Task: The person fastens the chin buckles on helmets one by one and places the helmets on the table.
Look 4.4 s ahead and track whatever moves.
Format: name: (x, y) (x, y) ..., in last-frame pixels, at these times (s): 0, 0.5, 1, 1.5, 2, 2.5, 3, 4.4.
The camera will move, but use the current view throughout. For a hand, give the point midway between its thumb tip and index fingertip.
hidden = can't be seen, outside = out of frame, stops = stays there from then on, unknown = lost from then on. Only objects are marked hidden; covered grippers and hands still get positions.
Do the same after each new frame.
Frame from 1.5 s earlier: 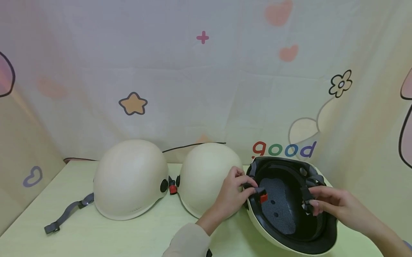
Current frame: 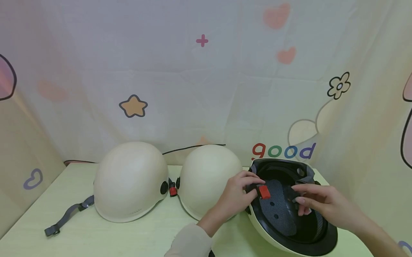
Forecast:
left hand: (259, 183) (259, 184) (258, 182) (261, 184) (262, 184) (263, 187) (264, 189) (267, 186)
right hand: (290, 192) (288, 197) (283, 201) (281, 199) (282, 197) (283, 198) (282, 199) (284, 192)

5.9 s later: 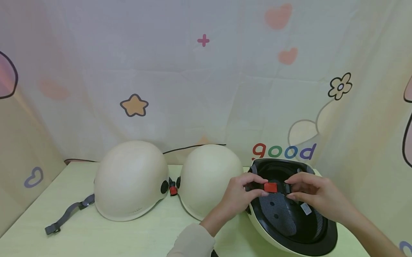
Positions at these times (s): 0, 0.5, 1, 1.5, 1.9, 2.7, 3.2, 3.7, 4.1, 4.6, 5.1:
left hand: (265, 184) (267, 185) (266, 181) (267, 182) (266, 182) (266, 181) (268, 183) (266, 181) (254, 188) (251, 198) (248, 198)
right hand: (285, 187) (285, 190) (287, 188) (286, 188) (286, 188) (284, 192) (280, 193) (280, 191) (286, 194) (270, 210) (261, 217)

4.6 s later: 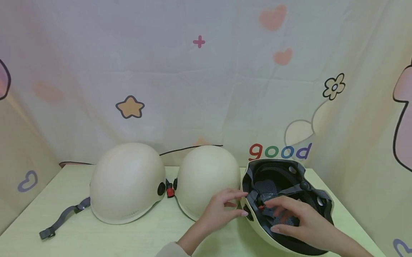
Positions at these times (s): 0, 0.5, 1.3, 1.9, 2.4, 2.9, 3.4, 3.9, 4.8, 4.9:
cream helmet with chin strap: (288, 207) (287, 206) (289, 191) (289, 189) (289, 189) (289, 189) (286, 188) (286, 192) stops
right hand: (266, 210) (258, 217) (278, 206) (281, 204) (280, 210) (283, 203) (297, 180) (303, 181) (302, 185) (302, 186)

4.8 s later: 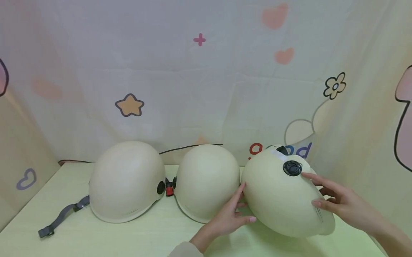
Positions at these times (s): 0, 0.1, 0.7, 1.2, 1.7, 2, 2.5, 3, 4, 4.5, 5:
right hand: (302, 184) (302, 185) (304, 188) (312, 183) (318, 183) (324, 186) (329, 191) (319, 194) (309, 195) stops

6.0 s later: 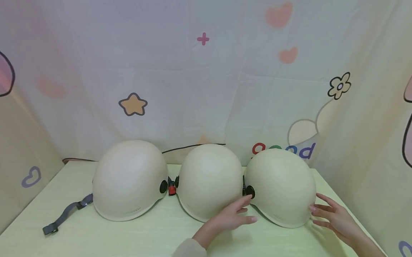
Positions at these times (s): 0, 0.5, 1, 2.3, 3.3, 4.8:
left hand: (253, 201) (247, 204) (234, 206) (187, 192) (186, 191) (189, 179)
right hand: (308, 196) (305, 193) (294, 194) (254, 200) (242, 195) (243, 189)

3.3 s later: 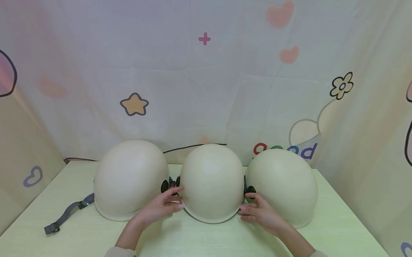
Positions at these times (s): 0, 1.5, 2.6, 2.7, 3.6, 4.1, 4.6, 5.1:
left hand: (187, 191) (191, 179) (192, 183) (192, 183) (197, 176) (199, 172) (198, 172) (200, 176)
right hand: (243, 195) (244, 190) (244, 181) (244, 181) (244, 175) (235, 176) (226, 178) (219, 187)

